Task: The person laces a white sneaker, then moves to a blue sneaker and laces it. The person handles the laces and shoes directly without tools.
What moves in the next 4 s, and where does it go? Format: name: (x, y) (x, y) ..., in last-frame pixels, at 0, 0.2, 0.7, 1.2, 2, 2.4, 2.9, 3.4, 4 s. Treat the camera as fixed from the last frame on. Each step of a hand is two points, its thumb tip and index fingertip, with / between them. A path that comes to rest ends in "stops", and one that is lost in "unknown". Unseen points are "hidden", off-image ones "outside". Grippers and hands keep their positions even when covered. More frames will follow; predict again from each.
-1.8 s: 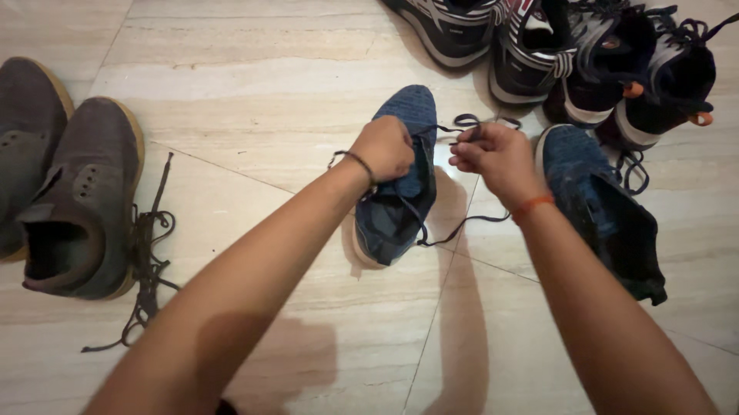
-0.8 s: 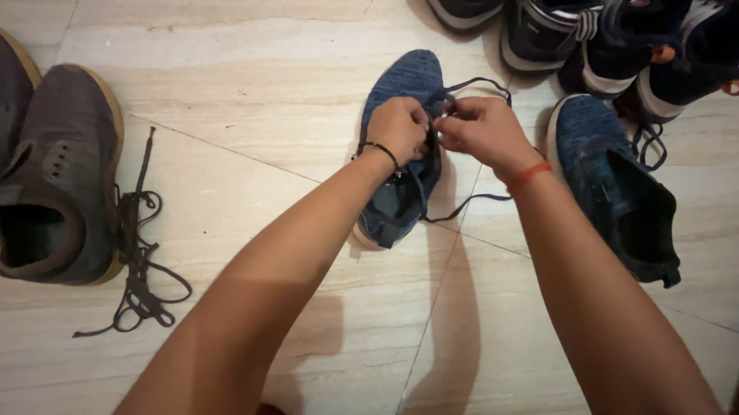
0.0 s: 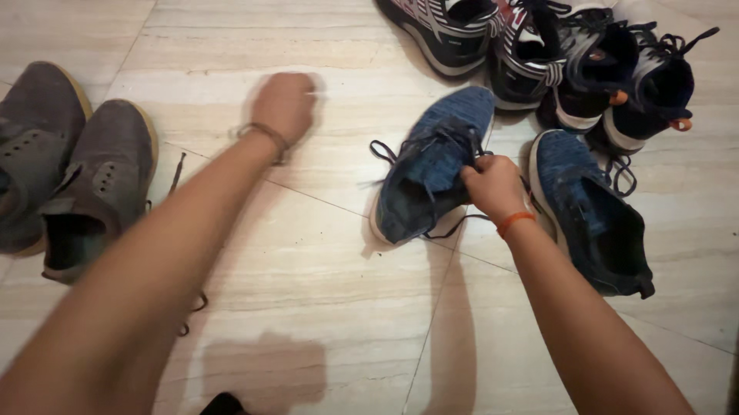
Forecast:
blue knit sneaker: (432, 165) (431, 164) (434, 172) (432, 182) (432, 182) (432, 182) (432, 182) (429, 172) (433, 171)
navy shoelace: (430, 141) (457, 139) (367, 131) (449, 208) (481, 137) (488, 120) (486, 108) (479, 125) (453, 128)
left hand: (318, 102)/(315, 102) (414, 130)/(419, 126) (315, 117)/(317, 117) (424, 229)/(423, 224) (438, 243)/(432, 238) (465, 112)/(476, 104) (455, 112)/(451, 106) (440, 148)/(429, 131) (435, 92)/(430, 107)
right hand: (465, 168)/(472, 176) (461, 165)/(469, 176) (466, 164)/(474, 177) (449, 231)/(451, 230) outside (526, 113)/(524, 132) (527, 115)/(531, 142) (717, 46)/(694, 82) (467, 166)/(478, 168)

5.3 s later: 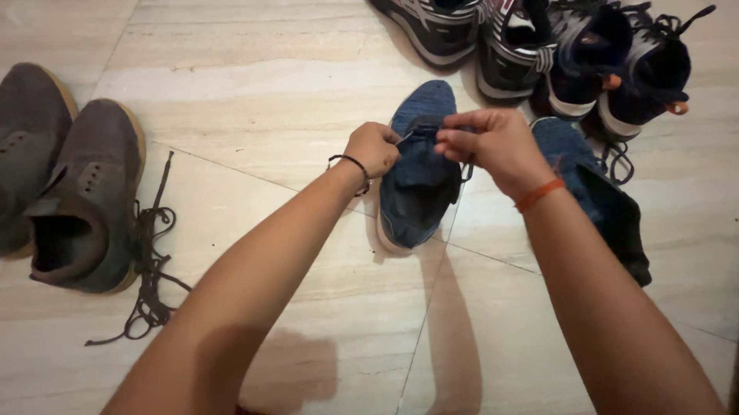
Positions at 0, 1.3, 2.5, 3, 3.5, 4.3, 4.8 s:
blue knit sneaker: (418, 167) (423, 160) (423, 154) (426, 147) (424, 143) (440, 130) (432, 140)
navy shoelace: (427, 129) (442, 128) (438, 122) (439, 118) (408, 122) (373, 110) (442, 120)
left hand: (399, 155)/(402, 145) (436, 120)/(425, 117) (398, 150)/(410, 135) (406, 123)/(407, 124) (330, 71)/(330, 73) (336, 100)/(336, 103) (395, 115)/(408, 95)
right hand: (449, 138)/(442, 122) (441, 130)/(443, 122) (423, 138)/(424, 134) (416, 130)/(415, 125) (414, 167)/(430, 175) (426, 150)/(439, 162) (487, 128)/(484, 100)

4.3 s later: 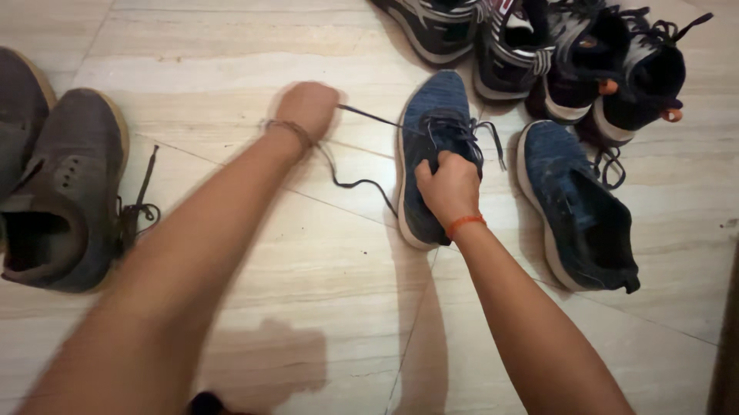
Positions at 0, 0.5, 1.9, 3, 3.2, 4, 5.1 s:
blue knit sneaker: (439, 156) (430, 174) (430, 174) (430, 174) (430, 174) (436, 158) (434, 161)
navy shoelace: (369, 118) (440, 131) (481, 218) (469, 149) (390, 191) (358, 219) (414, 135)
left hand: (331, 106)/(331, 109) (392, 125)/(407, 104) (484, 162)/(500, 153) outside outside (434, 108)/(435, 107) (453, 80)/(444, 80)
right hand: (423, 162)/(436, 174) (487, 141)/(484, 112) outside (495, 159)/(486, 174) (377, 297)/(357, 285) (468, 138)/(465, 134) (561, 121)/(549, 128)

